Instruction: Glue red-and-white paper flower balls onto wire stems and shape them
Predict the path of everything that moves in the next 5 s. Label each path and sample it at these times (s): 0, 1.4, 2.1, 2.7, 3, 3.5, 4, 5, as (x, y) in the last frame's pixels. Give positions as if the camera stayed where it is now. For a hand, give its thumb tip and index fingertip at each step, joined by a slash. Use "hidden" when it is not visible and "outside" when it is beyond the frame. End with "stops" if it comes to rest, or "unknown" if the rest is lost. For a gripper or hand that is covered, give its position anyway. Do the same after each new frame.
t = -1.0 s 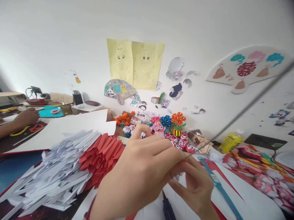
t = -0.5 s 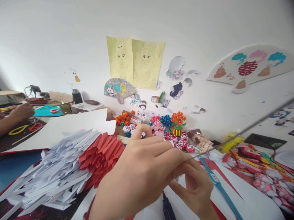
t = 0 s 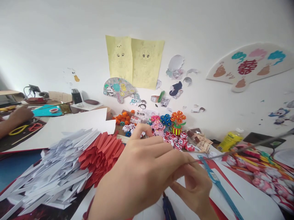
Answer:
white-and-red paper flower ball on wire stem: hidden hidden (172, 160) (166, 156) (166, 153) (167, 151) (172, 150) (175, 149)
left hand: (183, 159)/(184, 169) (183, 159)/(186, 172) (181, 144)/(169, 151) (179, 137)/(166, 143) (178, 136)/(170, 138) (172, 136)/(168, 138) (156, 127)/(161, 128) (161, 128)/(163, 125)
right hand: (167, 175)/(174, 178) (169, 175)/(170, 166) (165, 165)/(167, 150) (164, 161)/(165, 149) (165, 159)/(166, 146) (165, 158)/(171, 144) (171, 156)/(183, 146) (173, 155)/(183, 144)

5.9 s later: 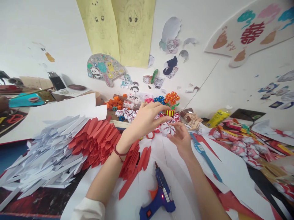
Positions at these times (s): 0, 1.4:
white-and-red paper flower ball on wire stem: (168, 128) (181, 128)
left hand: (172, 116)/(171, 112) (184, 133)/(181, 106)
right hand: (167, 135)/(174, 126) (189, 127)/(175, 122)

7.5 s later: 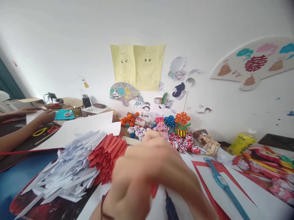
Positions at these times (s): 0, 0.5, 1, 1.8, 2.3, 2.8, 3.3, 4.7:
white-and-red paper flower ball on wire stem: hidden (171, 161) (175, 156) (176, 160) (188, 183) (183, 175) (176, 165) (182, 163)

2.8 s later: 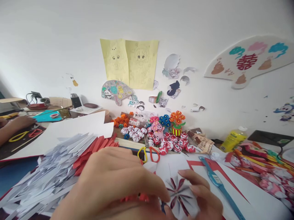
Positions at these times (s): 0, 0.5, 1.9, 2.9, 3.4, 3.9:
white-and-red paper flower ball on wire stem: (179, 196) (171, 172) (178, 168) (173, 152) (180, 153) (187, 155)
left hand: (177, 213)/(171, 202) (172, 150)/(171, 153) (179, 181)/(181, 147) (179, 152)/(172, 132) (189, 157)/(179, 135) (194, 163)/(183, 140)

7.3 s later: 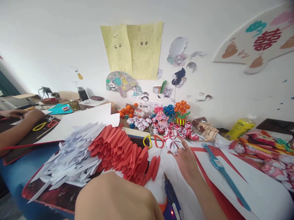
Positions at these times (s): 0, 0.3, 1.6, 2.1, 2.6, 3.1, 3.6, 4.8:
white-and-red paper flower ball on wire stem: (174, 144) (173, 145) (179, 143) (188, 138) (182, 139) (192, 138) (206, 135) (202, 134)
right hand: (178, 147)/(177, 137) (178, 147)/(176, 138) (184, 144)/(182, 137) (191, 142)/(188, 134) (183, 143)/(184, 135) (190, 141)/(193, 135) (204, 138)/(210, 135) (201, 137)/(204, 134)

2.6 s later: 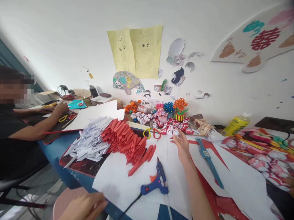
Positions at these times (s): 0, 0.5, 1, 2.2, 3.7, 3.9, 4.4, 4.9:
white-and-red paper flower ball on wire stem: (173, 131) (181, 131) (193, 129) (190, 128) (176, 139) (174, 139) (166, 139) (166, 139)
red-and-white paper flower: hidden hidden hidden hidden (158, 125) (152, 128) (154, 145) (179, 164)
left hand: (103, 201)/(98, 213) (160, 120)/(158, 117) (156, 118)/(154, 115) (157, 115)/(155, 112) (155, 123)/(153, 121) (149, 129)/(148, 129) (150, 151)/(148, 152) (149, 151)/(146, 152)
right hand: (173, 134)/(176, 128) (179, 133)/(184, 129) (191, 131)/(199, 129) (189, 130)/(194, 129) (175, 143)/(179, 137) (173, 143)/(177, 137) (173, 150)/(172, 143) (188, 166)/(182, 157)

